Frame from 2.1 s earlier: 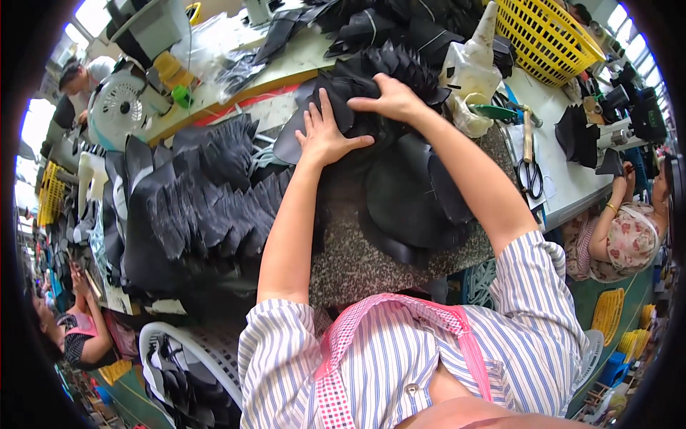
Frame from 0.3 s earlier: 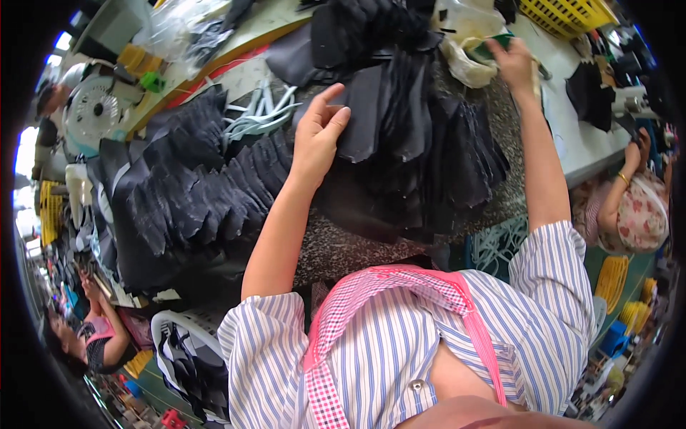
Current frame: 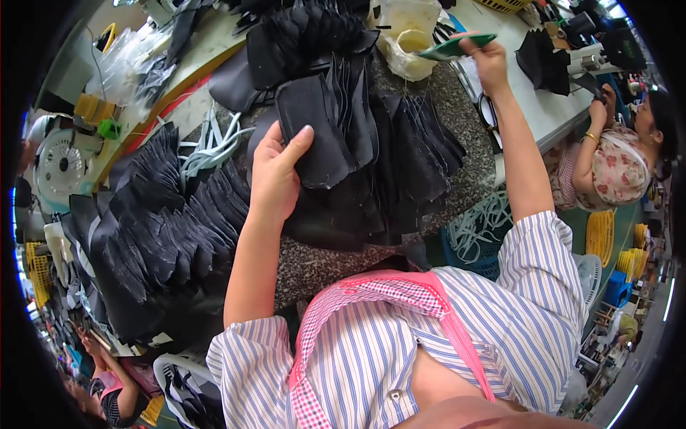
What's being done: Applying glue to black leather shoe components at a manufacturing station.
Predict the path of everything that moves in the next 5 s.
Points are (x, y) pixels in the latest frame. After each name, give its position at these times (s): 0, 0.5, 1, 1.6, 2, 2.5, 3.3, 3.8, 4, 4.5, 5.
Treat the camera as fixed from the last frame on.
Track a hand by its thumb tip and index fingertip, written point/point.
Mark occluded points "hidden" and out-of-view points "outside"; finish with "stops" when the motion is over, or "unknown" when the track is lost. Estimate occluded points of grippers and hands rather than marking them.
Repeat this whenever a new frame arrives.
green glue brush: (452, 47) (402, 74) (417, 152) (371, 75) (371, 15) (440, 42) (431, 40) (389, 90) (378, 50) (400, 162) (377, 43)
black leather shoe piece: (300, 134) (314, 142) (301, 141) (300, 139) (295, 138) (179, 134) (158, 141) (167, 140) stops
black leather shoe piece: hidden hidden hidden hidden hidden (284, 128) (284, 128) (295, 146) stops
left hand: (313, 127)/(318, 115) (338, 120)/(352, 117) (329, 116)/(344, 114) (332, 115)/(346, 115) (329, 119)/(343, 118) (162, 107)/(172, 100) (196, 96)/(181, 87) (344, 154)/(337, 129) (338, 145)/(332, 121) (347, 144)/(327, 115) (349, 144)/(323, 112)
right hand: (466, 44)/(460, 43) (402, 78)/(398, 70) (402, 152)/(399, 143) (378, 79)/(373, 71) (369, 28)/(372, 24) (461, 25)/(449, 14) (446, 24)/(439, 21) (384, 74)/(385, 71) (375, 60)/(376, 56) (392, 156)/(392, 147) (377, 38)/(382, 40)

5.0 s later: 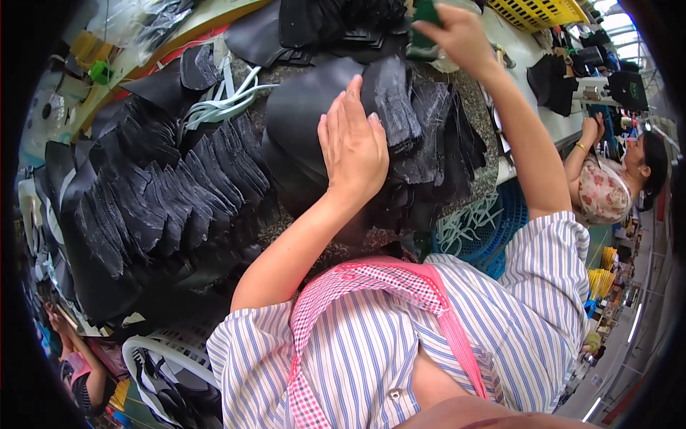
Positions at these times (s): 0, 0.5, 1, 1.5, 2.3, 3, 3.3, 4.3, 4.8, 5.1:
green glue brush: (424, 30) (406, 34) (464, 43) (455, 43) stops
bunch of pale blue strips: (225, 102) (225, 102) (225, 102) (225, 102) (214, 111) (207, 117) (220, 73) (544, 155) (469, 214) (469, 214)
black leather shoe piece: (338, 107) (332, 107) (235, 19) (145, 78) (148, 89) hidden hidden hidden hidden (147, 83)
left hand: (378, 119)/(358, 82) (372, 121)/(354, 77) (154, 34)/outside (147, 66)/(143, 43) (182, 106)/(206, 79) (180, 71)/(174, 48) (160, 66)/(159, 58) (231, 88)/(242, 63) (274, 59)/(277, 44) (282, 120)/(277, 106)
right hand: (426, 25)/(429, 28) (403, 27)/(407, 33) (463, 40)/(463, 39) (498, 32)/(504, 17) (268, 102)/(251, 95) (218, 112)/(192, 111) (194, 61)/(189, 64) (592, 128)/(596, 111) (530, 202)/(534, 193) (519, 136)/(522, 124)

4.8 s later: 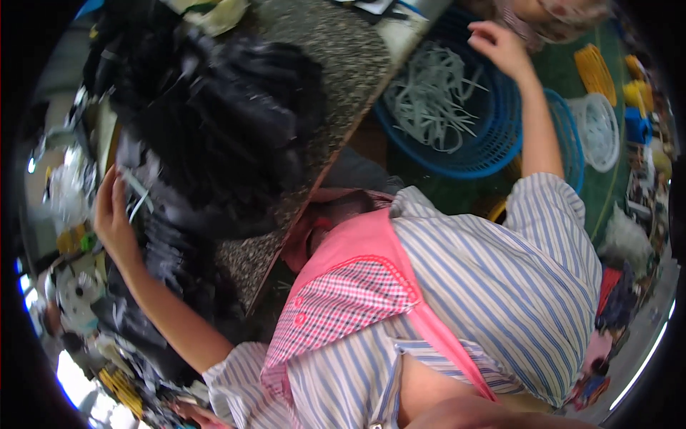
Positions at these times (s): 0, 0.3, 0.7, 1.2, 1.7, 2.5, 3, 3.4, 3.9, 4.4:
green glue brush: (203, 11) (203, 11) (203, 11) hidden hidden hidden hidden hidden (203, 13) outside
round blue plastic basket: (450, 102) (450, 102) (450, 102) (441, 103) (423, 111) (454, 130) (479, 162) (414, 140) stops
black leather shoe piece: (175, 168) (175, 168) hidden hidden hidden hidden hidden hidden (157, 178) (142, 182)
left hand: (116, 183)/(116, 168) (154, 199)/(151, 191) (162, 210)/(156, 199) (379, 145)/(364, 144) (365, 154)/(365, 151) (399, 176)/(398, 175) (418, 182)/(409, 177) (382, 231)/(389, 187) (174, 149)/(177, 144) (169, 167)/(171, 154)
right hand: (475, 42)/(472, 29) outside (421, 185)/(423, 189) (443, 173)/(448, 167) (456, 138)/(450, 139) (438, 198)/(429, 196) (438, 242)/(440, 233) (429, 155)/(428, 148) (214, 18)/(210, 2) outside

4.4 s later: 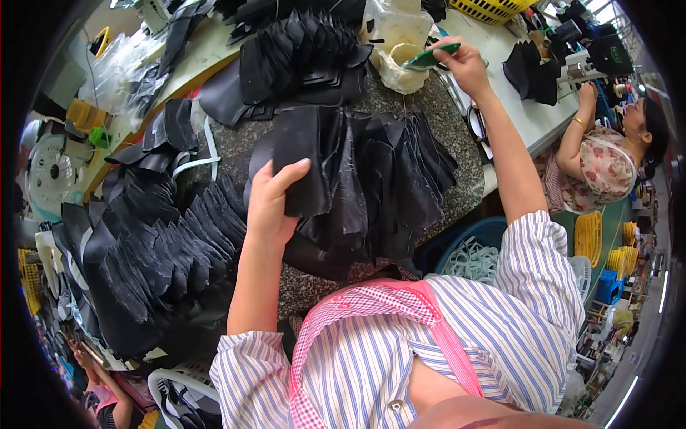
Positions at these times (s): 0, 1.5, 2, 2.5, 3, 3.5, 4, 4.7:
green glue brush: (431, 57) (388, 64) (452, 39) (370, 68) (435, 45) (411, 116) (403, 186) (419, 40)
black leather shoe piece: (292, 161) (331, 148) (106, 188) (141, 169) stops
black leather shoe piece: hidden hidden (283, 178) (283, 178) (296, 163) (311, 162) (311, 167) (241, 147)
left hand: (310, 165)/(310, 152) (335, 141)/(351, 137) (52, 215)/(52, 202) (211, 129)/(194, 114) (299, 145)/(304, 145) (326, 149)/(338, 144) (330, 147)/(342, 141) (229, 140)/(237, 137)
right hand: (444, 42)/(444, 47) (388, 72)/(380, 67) (460, 36)/(456, 22) (363, 76)/(354, 73) (437, 41)/(442, 45) (411, 116)/(410, 107) (403, 193)/(401, 181) (417, 39)/(418, 34)

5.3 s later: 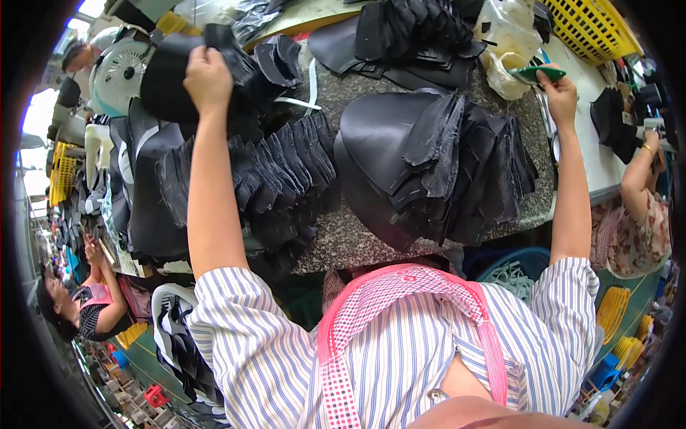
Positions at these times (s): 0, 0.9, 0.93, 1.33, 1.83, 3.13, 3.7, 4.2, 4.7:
green glue brush: (538, 74) (544, 73) (533, 68) (497, 111) (489, 194) (533, 73) (532, 71) (582, 93) (544, 82)
black leather shoe piece: (198, 73) (253, 74) (253, 74) (253, 74) (253, 74) hidden hidden hidden hidden
black leather shoe piece: (397, 131) (397, 127) (394, 128) (418, 148) (414, 146) (179, 16) (271, 62) stops
black leather shoe piece: hidden hidden hidden hidden hidden (388, 146) (388, 146) (418, 120) (411, 142)
left hand: (212, 50)/(207, 48) (392, 108)/(388, 97) (405, 123)/(401, 109) (430, 157)/(421, 133) (434, 152)/(425, 124) (106, 67)/(103, 50) (312, 73)/(304, 48) (459, 120)/(451, 96) (450, 139)/(436, 112)
right hand: (539, 73)/(539, 74) (579, 76)/(573, 65) (571, 69)/(563, 56) (511, 99)/(503, 94) (490, 190)/(494, 179) (542, 68)/(536, 73) (531, 68)/(532, 66) (599, 106)/(598, 97) (585, 79)/(559, 65)

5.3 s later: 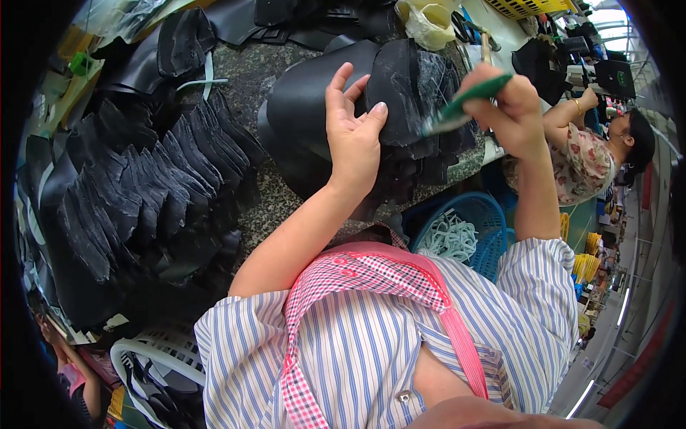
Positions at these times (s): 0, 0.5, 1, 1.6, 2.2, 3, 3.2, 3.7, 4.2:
green glue brush: (464, 104) (478, 109) (450, 24) (462, 23) (486, 38) (488, 39) (487, 26) (504, 57) (448, 130)
black leather shoe piece: (348, 102) (357, 96) (364, 89) (81, 51) (129, 56) (125, 70) stops
black leather shoe piece: hidden hidden hidden (286, 45) (286, 45) (328, 30) (311, 77) (315, 102) (337, 108)
left hand: (385, 106)/(350, 67) (392, 106)/(363, 65) (398, 108)/(368, 63) unknown
right hand: (467, 94)/(466, 87) (479, 107)/(478, 102) (460, 33)/(459, 30) (471, 20)/(467, 18) (501, 38)/(497, 40) (504, 40)/(500, 39) (509, 29)/(500, 29) (535, 61)/(523, 53) (443, 134)/(439, 126)

